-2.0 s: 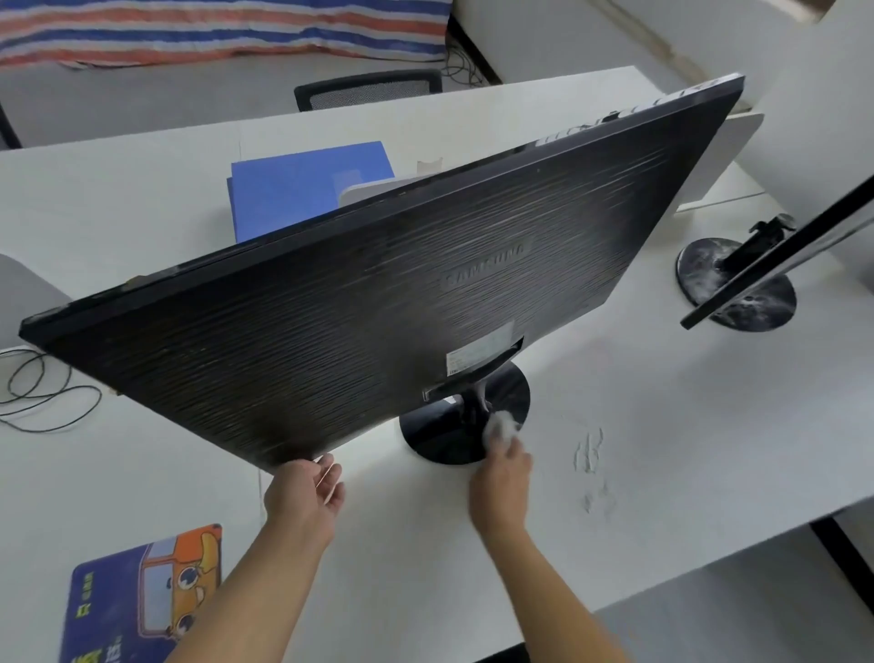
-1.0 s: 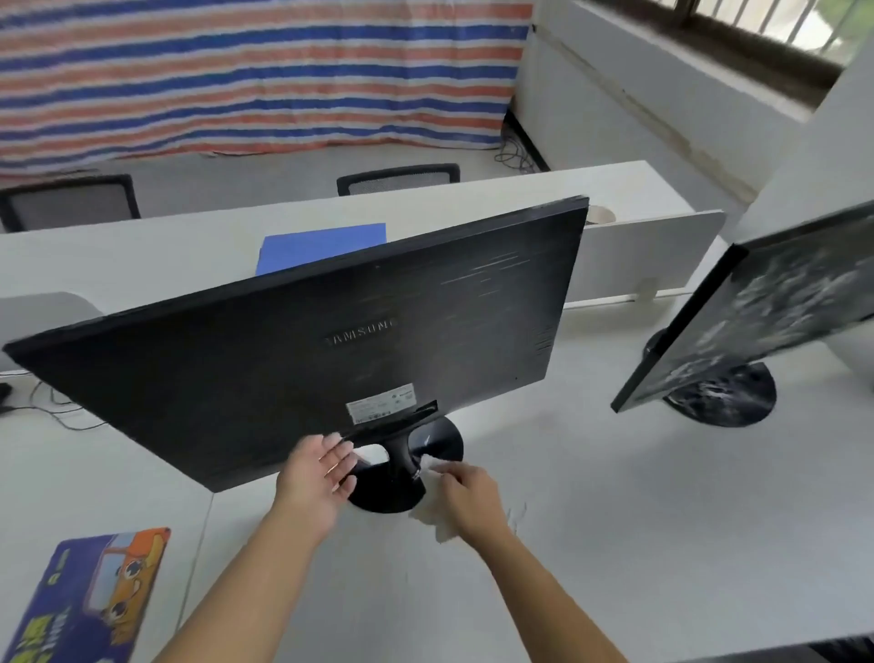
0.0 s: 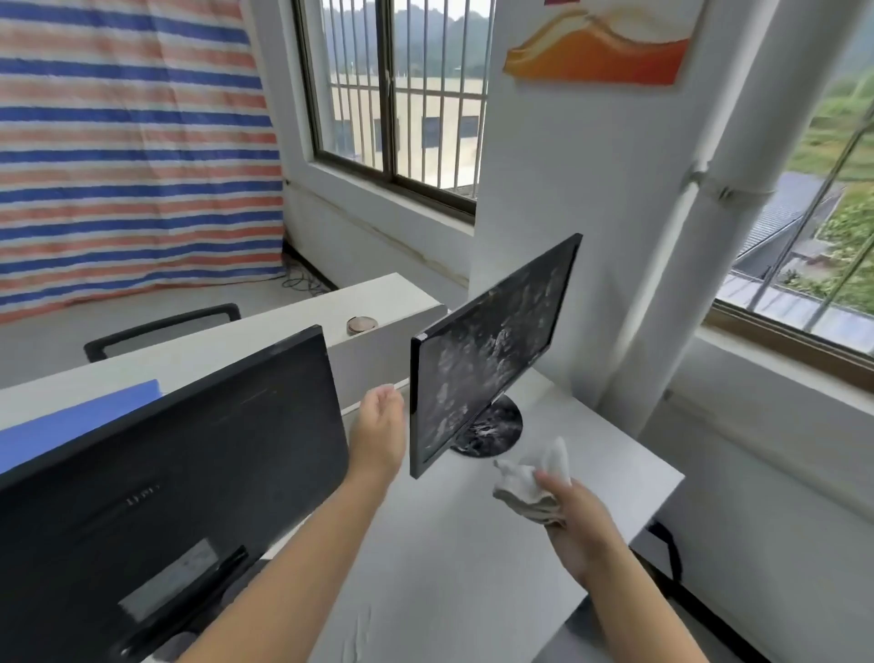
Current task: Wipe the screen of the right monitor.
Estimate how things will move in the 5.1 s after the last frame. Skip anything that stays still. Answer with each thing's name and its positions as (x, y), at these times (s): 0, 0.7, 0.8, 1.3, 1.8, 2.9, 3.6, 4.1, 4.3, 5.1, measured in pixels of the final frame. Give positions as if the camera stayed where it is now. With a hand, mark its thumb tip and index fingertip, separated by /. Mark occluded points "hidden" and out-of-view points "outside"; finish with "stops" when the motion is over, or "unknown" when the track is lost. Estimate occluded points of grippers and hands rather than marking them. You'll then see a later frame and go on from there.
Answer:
white cleaning cloth: (530, 485) (548, 320) (553, 292) (452, 310) (459, 302) (519, 297) (453, 336) (486, 316) (544, 285) (551, 275)
black monitor with smudged round base: (494, 353) (476, 359) (478, 358) (482, 355) (483, 353) (488, 358) (487, 356) (483, 357) (475, 356) (452, 369)
left hand: (392, 390)/(405, 396) (419, 319)/(413, 359) (420, 317)/(419, 351) (412, 320)/(414, 325) (401, 312)/(388, 313) (385, 335)/(413, 350) (413, 321)/(420, 340) (395, 315)/(403, 317) (388, 313)/(394, 316) (496, 279)/(488, 280)
right hand: (533, 478)/(521, 477) (550, 303)/(542, 308) (561, 273)/(552, 288) (467, 322)/(441, 303) (468, 320)/(448, 299) (511, 318)/(524, 284) (439, 373)/(447, 323) (503, 346)/(484, 304) (540, 309)/(555, 271) (557, 299)/(548, 268)

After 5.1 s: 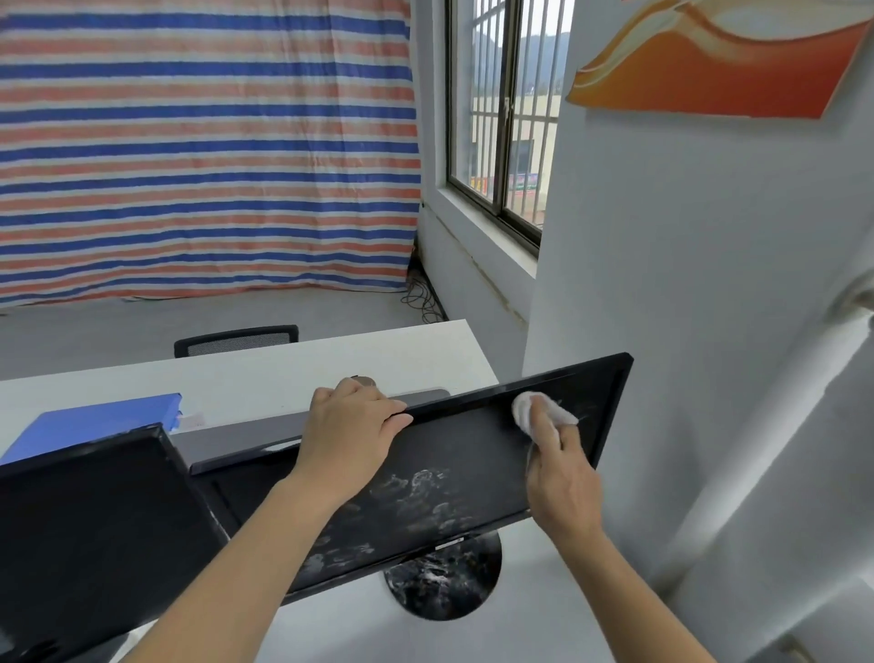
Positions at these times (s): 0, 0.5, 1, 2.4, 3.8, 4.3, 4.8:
white cleaning cloth: (538, 411) (468, 402) (492, 398) (481, 470) (515, 462) (469, 473) (570, 362)
left hand: (405, 413)/(404, 408) (401, 414)/(401, 410) (399, 410)/(401, 406) (400, 409)/(397, 406) (397, 409)/(398, 402) (401, 411)/(402, 408) (401, 373)/(395, 418)
right hand: (540, 451)/(532, 400) (491, 431)/(471, 377) (497, 426)/(495, 368) (501, 479)/(481, 456) (530, 471)/(531, 444) (481, 480)/(467, 478) (557, 358)/(570, 358)

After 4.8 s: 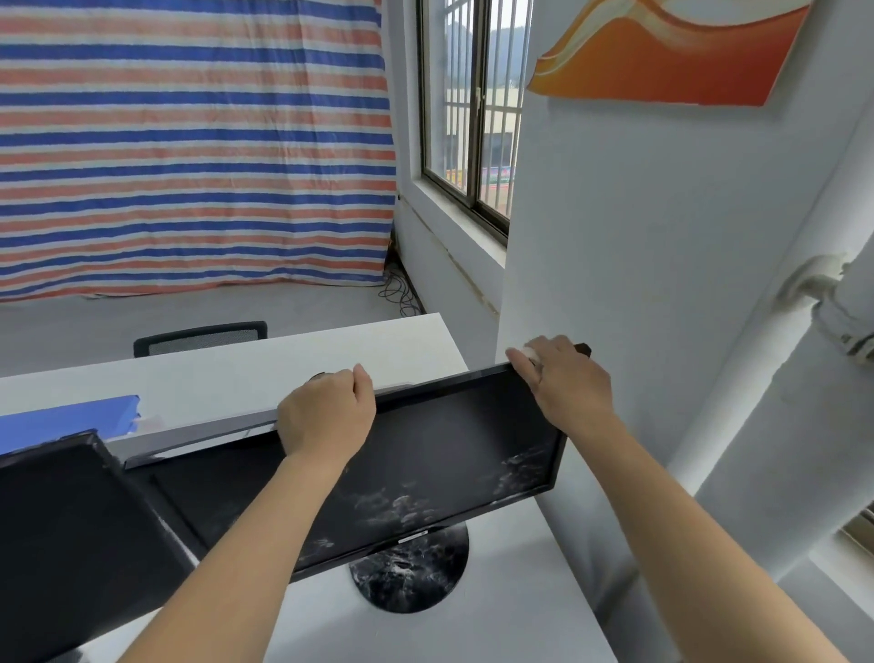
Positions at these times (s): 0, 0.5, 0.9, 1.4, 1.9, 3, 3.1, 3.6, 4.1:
white cleaning cloth: (530, 355) (520, 366) (512, 375) (503, 385) (519, 447) (510, 441) (470, 471) (491, 563) (529, 509)
black monitor with smudged round base: (385, 468) (385, 454) (372, 447) (352, 461) (366, 451) (358, 452) stops
left hand: (356, 371)/(349, 418) (345, 342)/(344, 379) (341, 338)/(338, 371) (328, 343)/(322, 378) (410, 355)/(386, 376) stops
right hand: (516, 352)/(530, 351) (512, 326)/(527, 348) (521, 345)/(516, 341) (520, 332)/(511, 333) (510, 466)/(528, 437) (505, 454)/(506, 441) (468, 486)/(465, 472) (497, 543)/(489, 535) (537, 489)/(539, 485)

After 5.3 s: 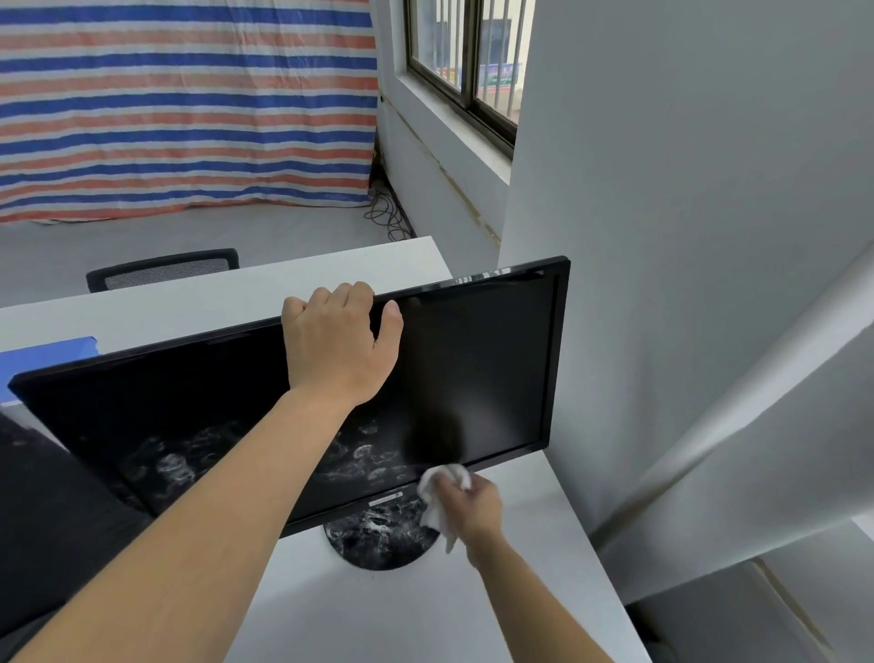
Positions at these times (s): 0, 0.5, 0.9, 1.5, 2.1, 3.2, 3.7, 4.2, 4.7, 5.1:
white cleaning cloth: (440, 498) (439, 487) (491, 476) (360, 523) (309, 547) (339, 505) (424, 410) (376, 436) (229, 531) (323, 497)
black monitor with smudged round base: (337, 407) (342, 410) (339, 416) (339, 411) (338, 414) (323, 420) (321, 424) (322, 423) (323, 424) (314, 425)
left hand: (391, 303)/(365, 312) (390, 307)/(365, 308) (340, 367)/(319, 321) (128, 515)/(131, 489) (101, 510)/(128, 502) (99, 527)/(128, 510) (103, 529)/(129, 513) (105, 530)/(142, 517) (104, 530)/(147, 514) (93, 537)/(141, 518)
right hand: (444, 484)/(438, 496) (446, 475)/(435, 499) (490, 467)/(485, 483) (362, 508)/(358, 527) (312, 524)/(311, 538) (337, 507)/(327, 506) (389, 433)/(418, 401) (403, 437)/(398, 410) (240, 537)/(213, 526) (326, 496)/(335, 493)

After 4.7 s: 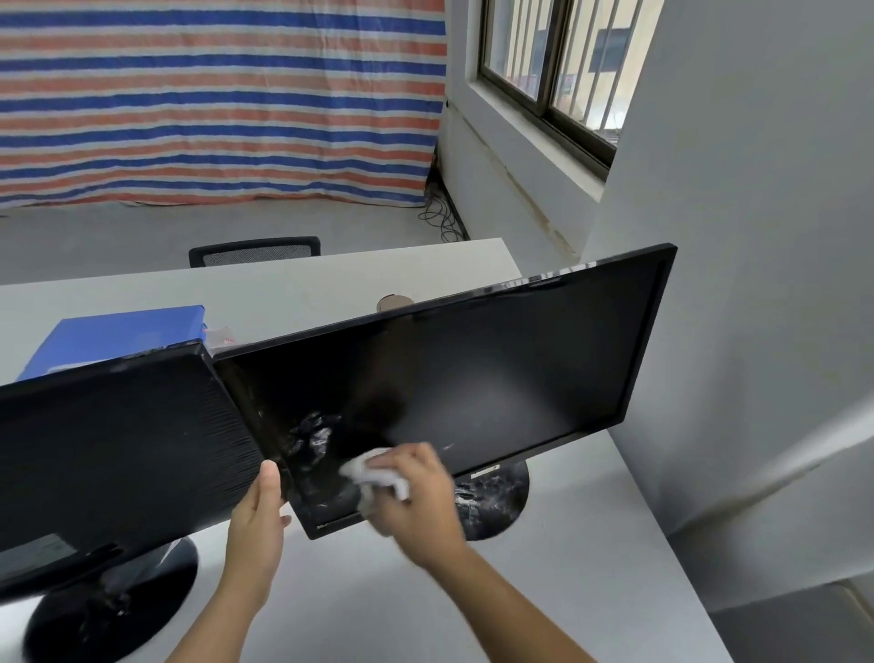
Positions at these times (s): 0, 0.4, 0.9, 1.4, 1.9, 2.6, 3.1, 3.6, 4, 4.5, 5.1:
white cleaning cloth: (373, 477) (433, 464) (490, 349) (417, 367) (429, 345) (387, 354) (327, 450) (279, 426) (259, 429) (252, 415) (261, 403)
black monitor with smudged round base: (453, 394) (452, 392) (452, 394) (453, 393) (454, 393) (461, 394) (491, 399) (473, 397) (449, 397) (456, 392) (460, 388)
left hand: (267, 463)/(285, 459) (267, 467)/(281, 462) (269, 471)/(286, 464) (269, 472)/(286, 465) (267, 474)/(289, 471) (207, 445)/(258, 432) (199, 352)/(234, 370) (207, 375)/(225, 353) (205, 377)/(216, 353) (208, 376)/(217, 353) (216, 366)/(228, 356)
right hand: (380, 485)/(362, 471) (437, 463)/(443, 462) (486, 346)/(485, 335) (417, 374)/(422, 341) (439, 328)/(429, 323) (386, 366)/(372, 332) (327, 429)/(317, 434) (276, 392)/(284, 433) (255, 417)/(277, 442) (249, 403)/(257, 418) (251, 379)/(263, 401)

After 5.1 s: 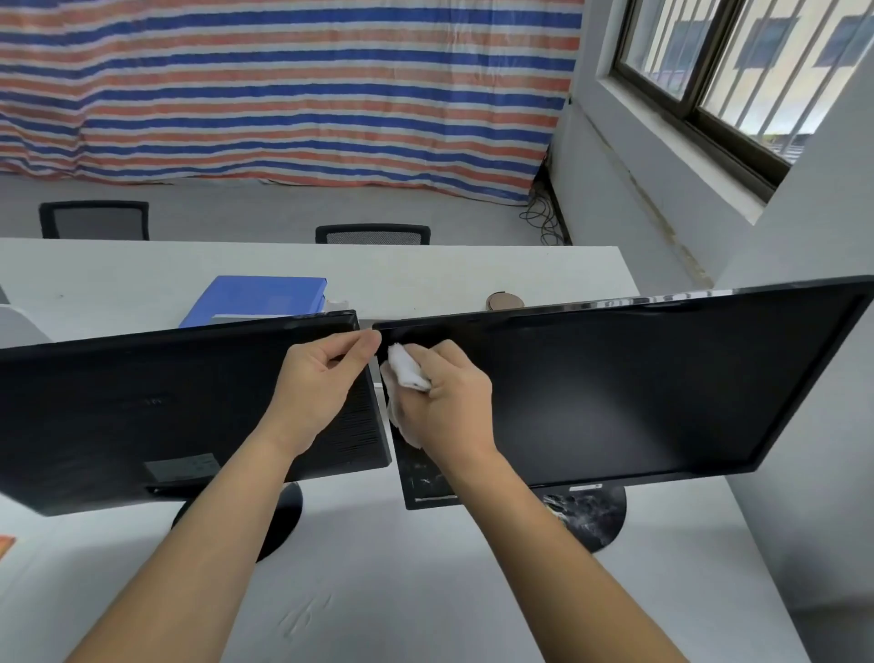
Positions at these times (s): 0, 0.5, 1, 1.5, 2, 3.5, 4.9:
white cleaning cloth: (404, 377) (424, 505) (428, 525) (402, 497) (392, 476) (482, 522) (424, 560)
left hand: (374, 336)/(381, 329) (381, 327)/(389, 330) (379, 340)/(390, 353) (370, 343)/(390, 362) (376, 341)/(394, 361) (371, 346)/(382, 340) (375, 339)/(388, 395)
right hand: (400, 354)/(405, 376) (436, 512)/(442, 504) (437, 535)/(432, 528) (425, 498)/(401, 486) (403, 488)/(391, 476) (483, 503)/(480, 519) (412, 531)/(422, 548)

